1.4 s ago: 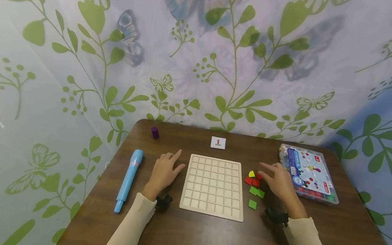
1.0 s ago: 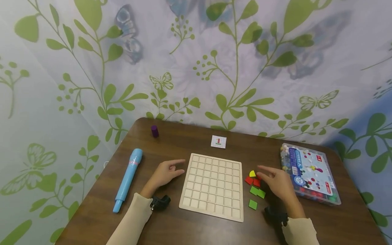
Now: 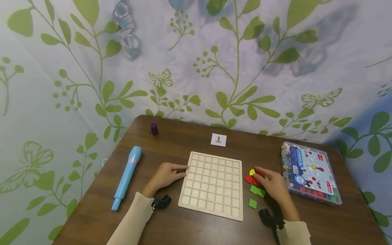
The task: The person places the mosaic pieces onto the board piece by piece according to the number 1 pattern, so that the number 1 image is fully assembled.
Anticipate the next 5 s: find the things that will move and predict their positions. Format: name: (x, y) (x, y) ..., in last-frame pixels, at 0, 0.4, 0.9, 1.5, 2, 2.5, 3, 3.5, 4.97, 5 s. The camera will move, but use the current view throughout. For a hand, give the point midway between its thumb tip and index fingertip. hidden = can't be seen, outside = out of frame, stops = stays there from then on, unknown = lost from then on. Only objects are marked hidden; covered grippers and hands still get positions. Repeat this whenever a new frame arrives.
yellow mosaic piece: (252, 172) (252, 172) (251, 172) (250, 171) (252, 171) (251, 170) (251, 170) (250, 168) (228, 155) (227, 155)
right hand: (257, 171) (257, 171) (256, 171) (256, 172) (258, 173) (257, 173) (257, 173) (255, 170) (233, 159) (232, 159)

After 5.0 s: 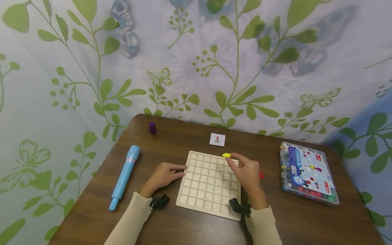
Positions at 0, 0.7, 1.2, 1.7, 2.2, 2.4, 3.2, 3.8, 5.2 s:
yellow mosaic piece: (226, 155) (209, 158) (207, 161) (207, 163) stops
right hand: (231, 158) (213, 161) (211, 163) (211, 165) (210, 165) (210, 165) (210, 166) (211, 165) (252, 159)

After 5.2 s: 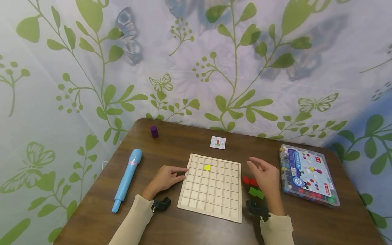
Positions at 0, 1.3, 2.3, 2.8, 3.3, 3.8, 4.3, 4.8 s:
right hand: (252, 160) (263, 177) (263, 177) (262, 177) (262, 177) (262, 177) (263, 176) (262, 174)

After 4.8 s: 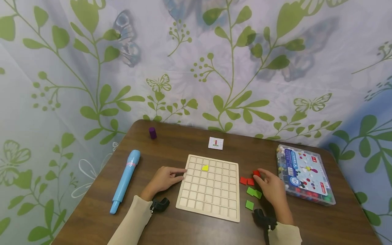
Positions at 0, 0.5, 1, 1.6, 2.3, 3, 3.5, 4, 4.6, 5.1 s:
red square mosaic piece: (257, 173) (247, 171) (235, 170) (222, 166) (217, 168) (213, 167) stops
right hand: (259, 173) (249, 172) (238, 170) (224, 168) (218, 169) (214, 167) (213, 168) (214, 168) (214, 168) (220, 165)

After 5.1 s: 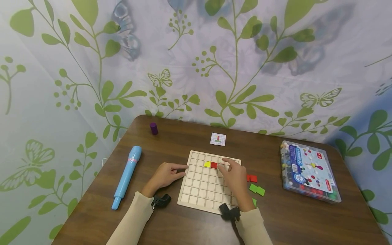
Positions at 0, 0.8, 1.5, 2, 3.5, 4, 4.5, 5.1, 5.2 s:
right hand: (223, 163) (252, 166) (252, 177) stops

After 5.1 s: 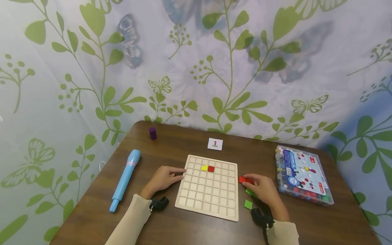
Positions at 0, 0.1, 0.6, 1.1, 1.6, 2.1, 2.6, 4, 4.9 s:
red square mosaic piece: (243, 180) (242, 179) (243, 177) (240, 173) (221, 173) (212, 174) stops
right hand: (246, 181) (247, 181) (247, 178) (244, 176) (223, 176) (215, 176) stops

